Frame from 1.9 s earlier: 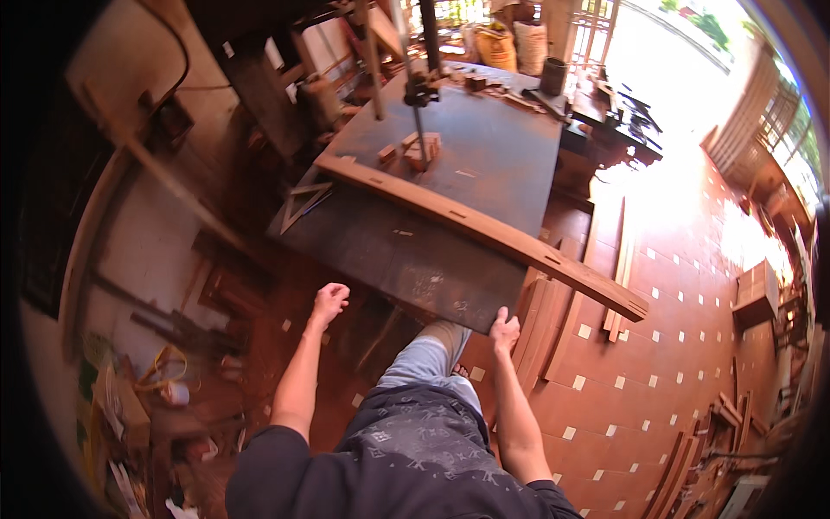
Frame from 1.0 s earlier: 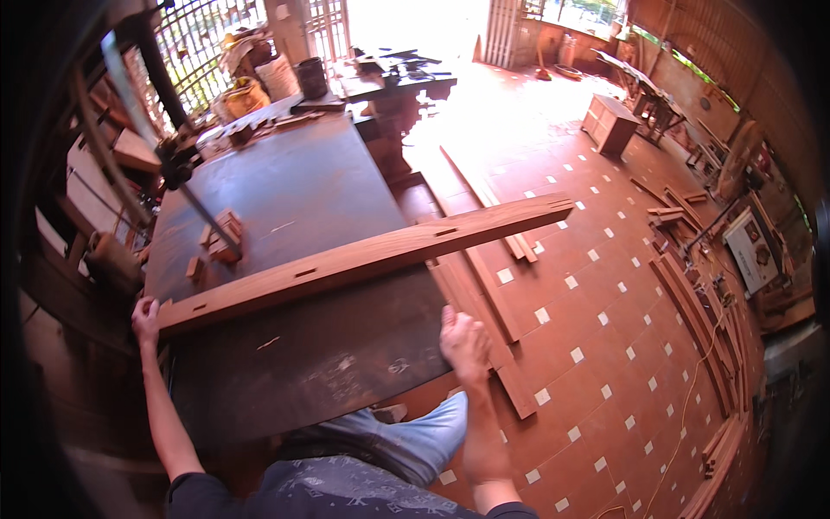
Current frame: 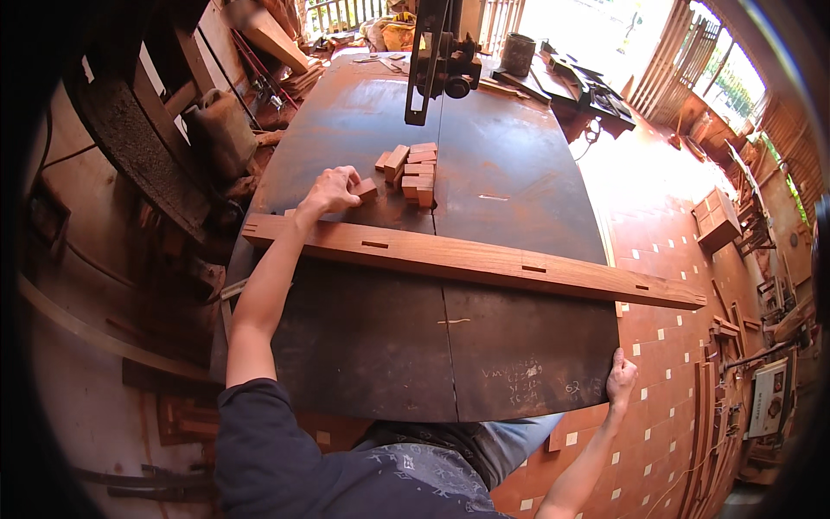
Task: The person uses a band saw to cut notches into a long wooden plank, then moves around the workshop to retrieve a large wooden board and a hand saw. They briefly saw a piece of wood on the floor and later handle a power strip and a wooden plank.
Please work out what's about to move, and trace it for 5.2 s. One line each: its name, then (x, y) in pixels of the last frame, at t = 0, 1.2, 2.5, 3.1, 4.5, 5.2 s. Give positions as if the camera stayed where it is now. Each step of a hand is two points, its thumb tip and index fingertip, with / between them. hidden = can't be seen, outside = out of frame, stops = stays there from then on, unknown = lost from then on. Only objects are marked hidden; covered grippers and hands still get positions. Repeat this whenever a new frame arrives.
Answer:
long wooden plank with mortise slots: (480, 263) (480, 263) (553, 255) (577, 232) stops
bunch of small wooden blocks: (409, 171) (400, 138) (407, 141) stops
left hand: (359, 204)/(355, 184) (382, 153)/(376, 140) (371, 260)/(367, 257) (413, 229)/(408, 231) (418, 224)/(413, 223) (416, 224)/(414, 223)
right hand: (621, 347)/(615, 370) (625, 349)/(620, 375) (636, 261)/(616, 267) (634, 217)/(626, 218) stops

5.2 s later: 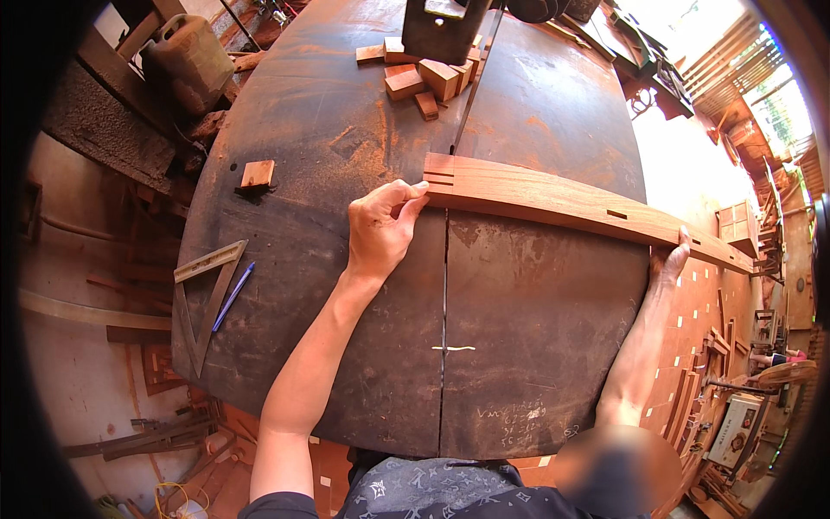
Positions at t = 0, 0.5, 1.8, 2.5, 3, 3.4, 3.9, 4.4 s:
left hand: (421, 195)/(418, 194) (421, 193)/(418, 194) (420, 189)/(421, 186) (419, 188)/(420, 185) (418, 187)/(419, 184) stops

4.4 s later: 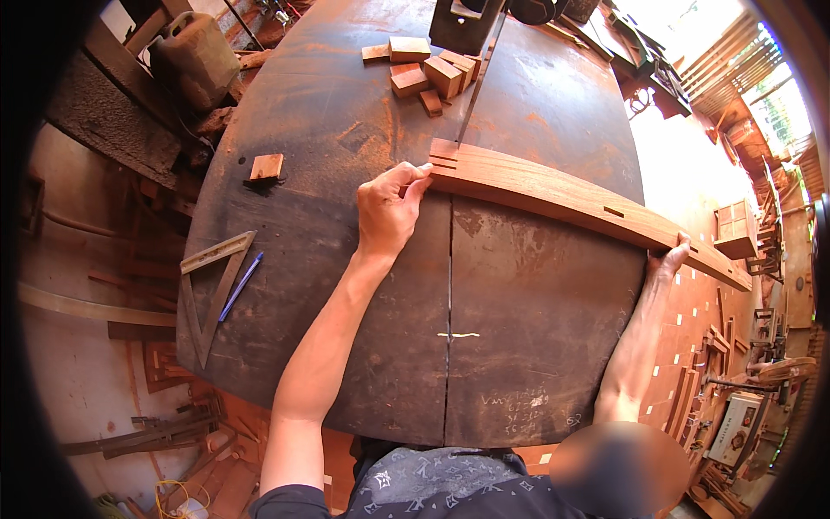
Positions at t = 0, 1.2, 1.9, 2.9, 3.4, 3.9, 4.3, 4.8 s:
left hand: (425, 175)/(425, 171) (430, 174)/(424, 171) (429, 175)/(424, 173) (426, 172)/(425, 169) (431, 168)/(425, 165) (429, 164)/(425, 164) (460, 205)/(450, 200) (574, 231)/(562, 184)

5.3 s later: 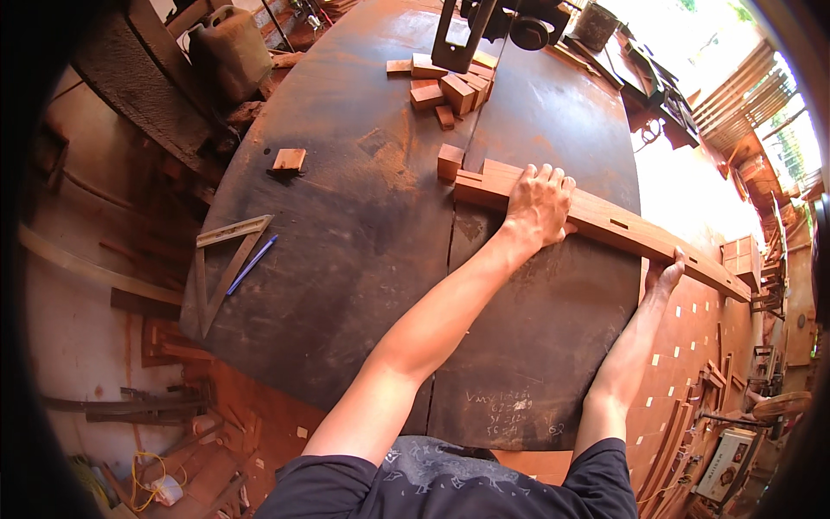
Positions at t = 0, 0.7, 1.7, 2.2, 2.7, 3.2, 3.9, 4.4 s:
long wooden plank with mortise slots: (617, 227) (619, 222) (620, 220) (617, 216) (645, 260) (792, 312) (539, 473) (519, 350)
left hand: (571, 227)/(562, 187) (572, 219)/(562, 179) (572, 216)/(563, 177) (570, 214)/(561, 175) (584, 277)/(583, 234) (613, 364)/(645, 299) unknown
right hand: (679, 247)/(674, 239) (679, 246)/(674, 238) (678, 246)/(674, 237) (677, 244)/(673, 236) (728, 276)/(717, 256) unknown

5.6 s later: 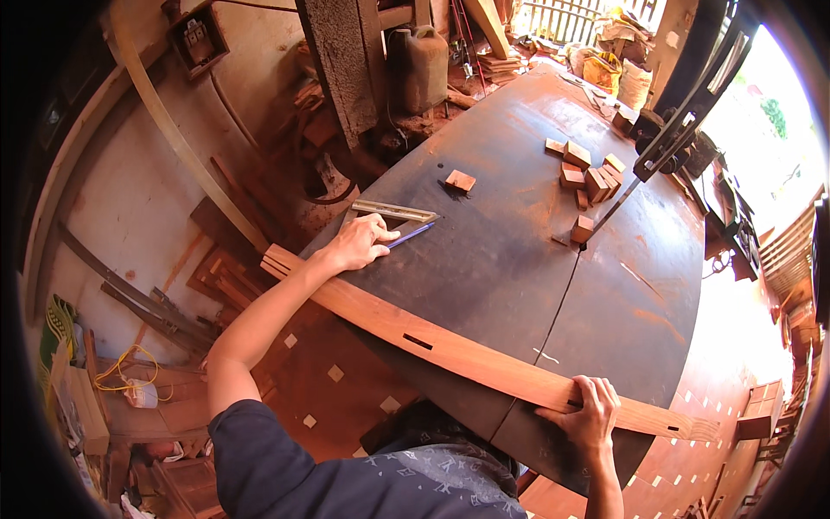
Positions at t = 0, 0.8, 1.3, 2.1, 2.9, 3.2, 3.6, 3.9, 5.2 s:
long wooden plank with mortise slots: (486, 367) (605, 402) (686, 433) (686, 433) (686, 433) (686, 433) hidden hidden hidden
metal triangle square: (383, 218) (462, 208) hidden hidden hidden hidden hidden hidden hidden
blue pen: (410, 235) (478, 226) hidden hidden hidden hidden hidden hidden hidden
left hand: (388, 254)/(396, 236) (448, 273)/(468, 248) (613, 487)/(627, 483) (572, 499)/(555, 486) (722, 430)/(714, 427) (696, 450)/(688, 456) (751, 359)/(745, 357) (766, 297)/(761, 296) (754, 225)/(753, 228)
right hand: (540, 408)/(577, 384) (565, 408)/(604, 384) (611, 465)/(625, 466) outside outside (726, 482)/(724, 484) (755, 417)/(753, 419) (756, 400)/(754, 402) (776, 246)/(775, 248)

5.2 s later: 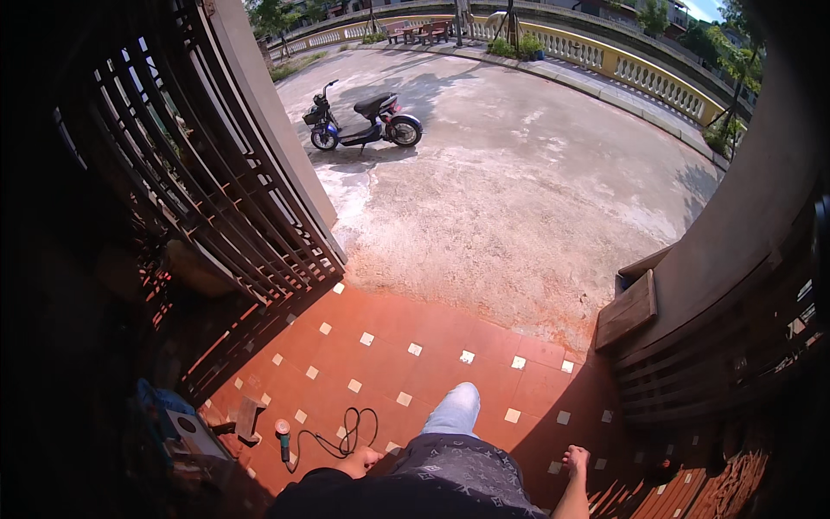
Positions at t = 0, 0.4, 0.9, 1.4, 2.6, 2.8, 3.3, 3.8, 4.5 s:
large weathered wooden board: (645, 263) (645, 263) (645, 263) (689, 269) (684, 251) (680, 245) (636, 266) (584, 272) (552, 315)
left hand: (383, 456)/(378, 462) (441, 319)/(439, 326) (513, 222)/(509, 228) (554, 201)/(550, 204) (675, 202)/(675, 209) (688, 194)/(696, 199) (659, 198)/(669, 206) (619, 217)/(624, 226) (599, 267)/(608, 274)
right hand: (571, 449)/(569, 449) (584, 331)/(584, 335) (633, 284)/(634, 291) (723, 208)/(730, 218) (693, 173)/(697, 179) (671, 164)/(676, 172) (638, 159)/(642, 168) (592, 191)/(583, 201) (569, 291)/(556, 305)

